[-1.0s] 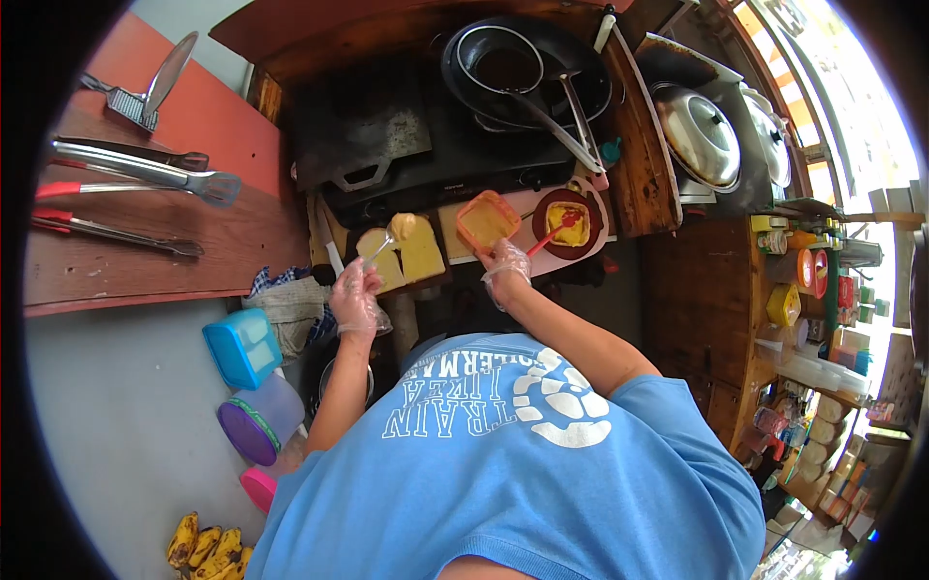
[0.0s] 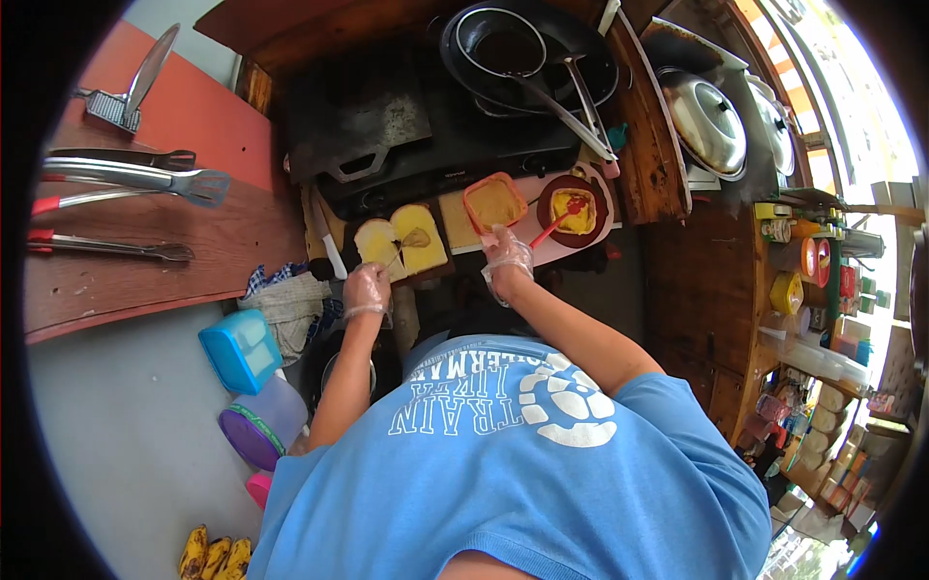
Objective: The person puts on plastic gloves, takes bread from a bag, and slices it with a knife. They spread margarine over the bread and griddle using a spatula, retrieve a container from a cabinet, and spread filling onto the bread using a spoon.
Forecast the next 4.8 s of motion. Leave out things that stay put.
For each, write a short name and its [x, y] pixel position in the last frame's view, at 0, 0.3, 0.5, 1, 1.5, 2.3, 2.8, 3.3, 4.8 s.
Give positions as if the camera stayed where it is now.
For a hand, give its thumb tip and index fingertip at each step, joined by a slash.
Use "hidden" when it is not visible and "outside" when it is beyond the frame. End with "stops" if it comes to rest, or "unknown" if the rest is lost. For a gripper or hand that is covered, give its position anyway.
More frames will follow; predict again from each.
metal spoon: [398, 245] [400, 243] [398, 236] [398, 233] [401, 230] [399, 229] [405, 256] [396, 268] [406, 281]
left hand: [384, 268]/[384, 267] [385, 254]/[384, 254] [379, 250]/[379, 250] [383, 243]/[388, 235] [385, 243]/[390, 237] [383, 233]/[385, 231] [397, 266]/[399, 263] [384, 279]/[385, 279] [402, 293]/[402, 295]
right hand: [493, 231]/[492, 237] [458, 279]/[462, 262] [451, 294]/[438, 264] [452, 285]/[437, 263] [453, 285]/[438, 262] [455, 288]/[440, 268] [456, 286]/[443, 269] [457, 286]/[443, 267] [445, 270]/[448, 257]

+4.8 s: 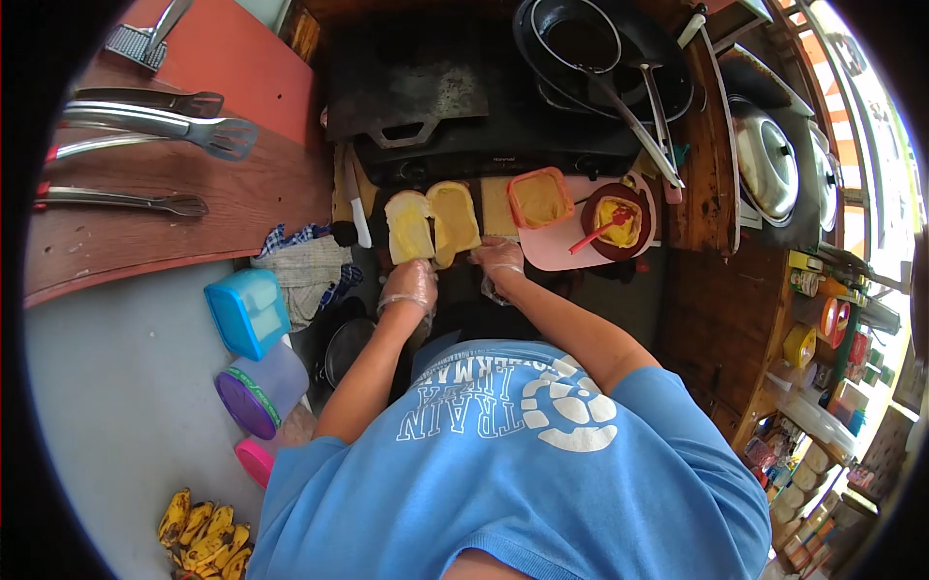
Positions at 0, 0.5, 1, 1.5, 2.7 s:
metal spoon: [434, 262] [434, 259] [449, 227] [434, 210] [439, 229]
left hand: [428, 275]/[428, 277] [424, 270]/[424, 270] [437, 237]/[438, 235] [425, 204]/[423, 203] [433, 236]/[432, 234]

